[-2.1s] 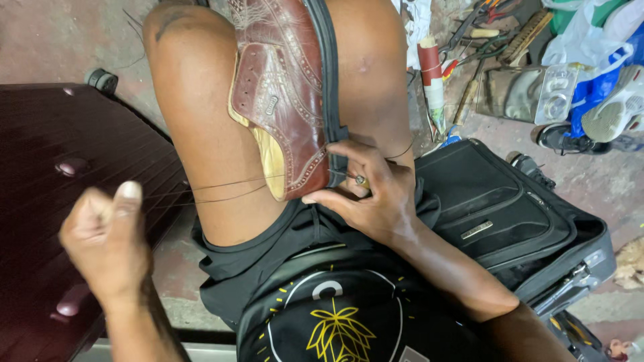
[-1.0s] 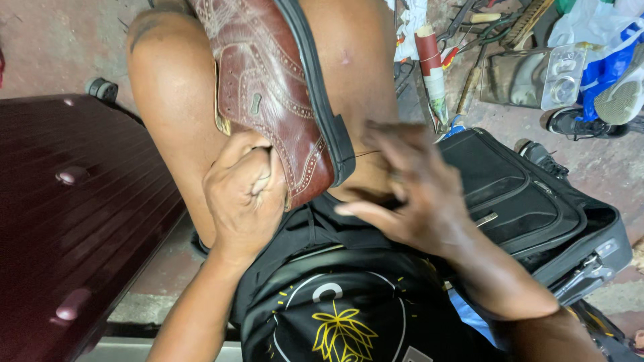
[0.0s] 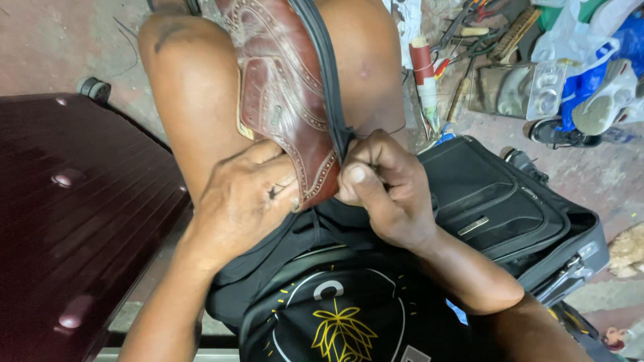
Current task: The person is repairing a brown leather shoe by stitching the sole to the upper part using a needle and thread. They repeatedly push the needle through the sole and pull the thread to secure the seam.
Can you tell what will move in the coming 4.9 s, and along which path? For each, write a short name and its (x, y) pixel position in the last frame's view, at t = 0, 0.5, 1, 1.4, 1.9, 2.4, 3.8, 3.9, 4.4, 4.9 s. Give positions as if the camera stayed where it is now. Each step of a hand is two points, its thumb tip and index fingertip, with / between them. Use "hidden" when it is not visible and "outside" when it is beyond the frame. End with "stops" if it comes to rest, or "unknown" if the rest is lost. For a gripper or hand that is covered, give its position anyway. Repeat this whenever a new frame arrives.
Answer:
brown leather brogue shoe: (289, 88) (269, 49) (289, 89) (290, 92) (291, 92) (283, 89) (301, 81) (292, 82) stops
stitching awl with brass handle: (377, 161) (353, 140) (375, 168) (391, 188) (354, 169) hidden (397, 156) (393, 159) (351, 163) (386, 161)
black stitching thread: (394, 131) (391, 133) (388, 135) (388, 135) (388, 135) (388, 135) (179, 205) (196, 191) (399, 119) (399, 122)
left hand: (301, 187)/(303, 174) (296, 167)/(279, 167) (316, 188)/(289, 192) (318, 186)/(297, 195) (319, 185)/(315, 173) (307, 177)/(298, 177) (252, 197)/(271, 177) (276, 184)/(284, 161) (302, 169)/(298, 167) (304, 175)/(299, 173)
right hand: (349, 169)/(354, 179) (320, 118)/(337, 135) (432, 152)/(413, 143) (377, 183)/(360, 162) (380, 179)/(359, 160) (337, 167)/(342, 161) (370, 162)/(372, 159) (367, 163)/(367, 158) (356, 171)/(361, 164) (372, 180)/(363, 170)

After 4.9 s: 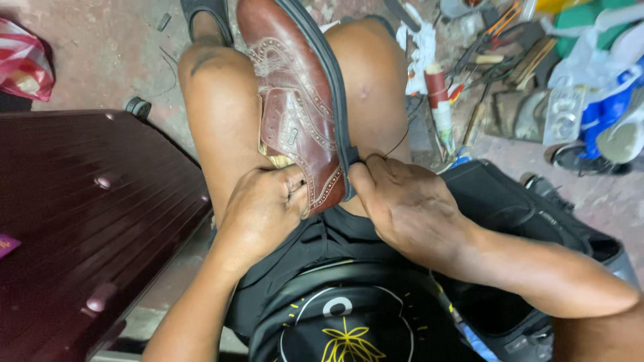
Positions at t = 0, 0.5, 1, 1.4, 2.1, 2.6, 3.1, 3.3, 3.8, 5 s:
stitching awl with brass handle: (389, 177) (423, 177) (446, 194) (393, 205) (372, 199) (389, 199) (406, 199) (413, 198) (370, 192) (404, 194)
black stitching thread: (401, 141) (379, 164) (385, 177) (391, 165) (360, 198) (381, 184) (367, 205) (373, 180) (230, 204) (233, 164)
left hand: (312, 188)/(308, 186) (305, 190)/(302, 185) (376, 218)/(368, 193) (359, 192)/(359, 180) (380, 220)/(362, 141) (377, 225)/(347, 137) (333, 209)/(325, 166) (288, 197)/(289, 181) (164, 201)/(148, 242) (288, 197)/(286, 183)
right hand: (376, 195)/(367, 185) (392, 174)/(421, 166) (416, 188)/(447, 191) (381, 210)/(395, 190) (367, 206)/(367, 191) (623, 91)/(615, 91) (386, 199)/(378, 162) (383, 211)/(385, 160) (320, 211)/(346, 159) (371, 188)/(379, 187)

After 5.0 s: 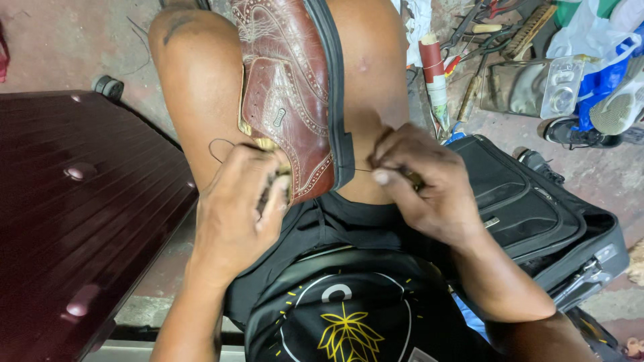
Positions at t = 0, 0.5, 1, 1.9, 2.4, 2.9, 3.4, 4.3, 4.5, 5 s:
brown leather brogue shoe: (294, 88) (294, 36) (269, 66) (300, 84) (302, 88) (304, 82) (306, 83) (344, 73) (325, 78) (318, 90)
stitching awl with brass handle: (411, 178) hidden hidden (388, 173) (360, 158) (351, 154) (375, 153) (417, 151) (405, 153) (370, 159)
black stitching thread: (219, 149) (205, 142) (191, 136) (402, 137) (402, 137) hidden hidden (320, 188) (337, 171) (356, 164)
left hand: (283, 184)/(280, 168) (291, 170)/(278, 166) (269, 184)/(251, 181) (325, 169)/(296, 189) (328, 173)/(315, 177) (324, 167)/(309, 172) (299, 177)/(290, 175) (256, 190)/(271, 201) (303, 163)/(311, 153) (321, 164)/(305, 171)
right hand: (374, 172)/(382, 171) (312, 108)/(321, 123) (308, 88)/(317, 111) (380, 172)/(362, 150) (384, 175)/(367, 153) (370, 162)/(358, 153) (353, 161)/(359, 150) (389, 155)/(394, 149) (382, 158)/(384, 150) (371, 166)/(385, 158)

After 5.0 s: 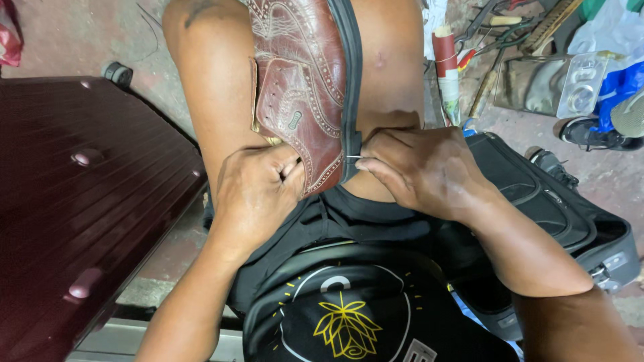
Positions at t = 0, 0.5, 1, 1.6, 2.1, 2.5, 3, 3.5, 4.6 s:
brown leather brogue shoe: (306, 80) (307, 77) (298, 75) (288, 80) (273, 101) (282, 96) (261, 78) (293, 83) (301, 62)
stitching awl with brass handle: (360, 157) (353, 160) hidden hidden (412, 183) (401, 187) (387, 192) (370, 198) (374, 166)
black stitching thread: (345, 161) (364, 155) (380, 149) (389, 160) (458, 149) (416, 153) (399, 156) (468, 165) (423, 145)
left hand: (308, 160)/(292, 167) (303, 167)/(295, 168) (279, 169)/(271, 153) (361, 176)/(367, 165) (337, 156)/(322, 121) (342, 173)/(306, 110) (316, 161)/(295, 113) (330, 163)/(303, 107) (283, 168)/(279, 151)
right hand: (362, 164)/(377, 156) (359, 168)/(376, 161) (414, 146)/(452, 150) (386, 189)/(410, 174) (390, 201)/(385, 193) (440, 132)/(435, 116) outside (390, 194)/(380, 162) (336, 199)/(355, 120)

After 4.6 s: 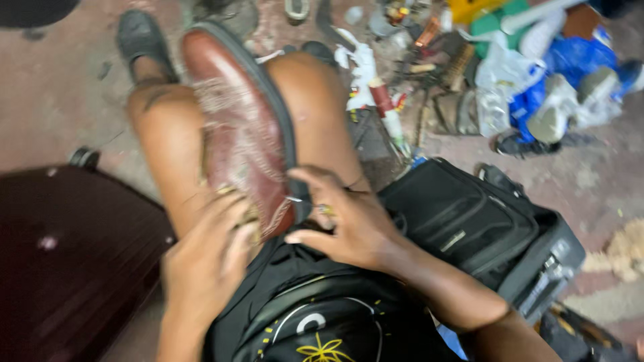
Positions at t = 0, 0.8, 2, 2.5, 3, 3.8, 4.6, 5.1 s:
brown leather brogue shoe: (248, 133) (250, 139) (254, 140) (250, 141) (248, 142) (243, 146) (247, 143) (278, 136)
stitching awl with brass handle: (324, 209) (346, 213) hidden (333, 210) (323, 206) (308, 200) (302, 197) (356, 183)
black stitching thread: (354, 185) (309, 208) (339, 172) (339, 172) (339, 172) hidden hidden (213, 257)
left hand: (240, 225)/(234, 210) (217, 225)/(225, 220) (129, 244)/(120, 242) (280, 215)/(270, 208) (274, 210)/(262, 216) (270, 216)/(262, 225) (258, 216)/(250, 210) (156, 261)/(162, 274)
right hand: (296, 244)/(300, 173) (312, 216)/(323, 211) (402, 153)/(382, 161) (329, 210)/(311, 193) (322, 211)/(305, 195) (321, 204)/(311, 198) (303, 202)/(310, 194) (336, 188)/(339, 186)

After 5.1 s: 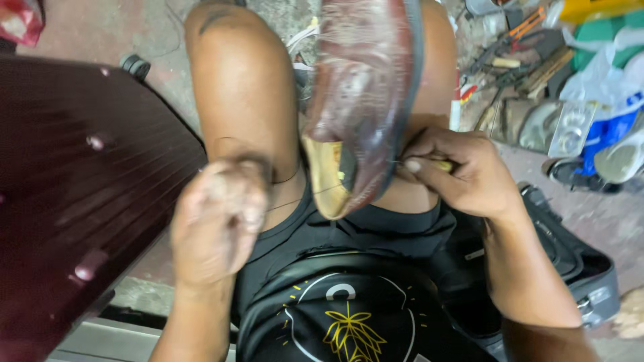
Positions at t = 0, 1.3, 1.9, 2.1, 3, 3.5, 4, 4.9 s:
brown leather brogue shoe: (362, 90) (342, 91) (342, 92) (340, 92) (337, 101) (344, 94) (345, 95) (348, 86)
stitching awl with brass handle: (437, 164) (382, 169) (390, 170) (382, 170) (376, 168) (385, 163) (469, 167) (424, 186)
black stitching thread: (297, 199) (438, 143) (435, 143) (433, 143) (427, 147) (414, 155) (404, 161) (422, 182)
left hand: (234, 185)/(236, 201) (325, 171)/(316, 170) (321, 168)/(308, 174) (319, 171)/(313, 172) (322, 177)/(315, 173) (329, 174)/(320, 176) (320, 179)/(317, 165) (389, 190)/(398, 139)
right hand: (413, 163)/(416, 162) (385, 176)/(392, 171) (399, 179)/(397, 169) (394, 178)/(392, 172) (388, 184)/(388, 175) (381, 174)/(411, 167) (430, 163)/(463, 169) (417, 196)/(424, 188)

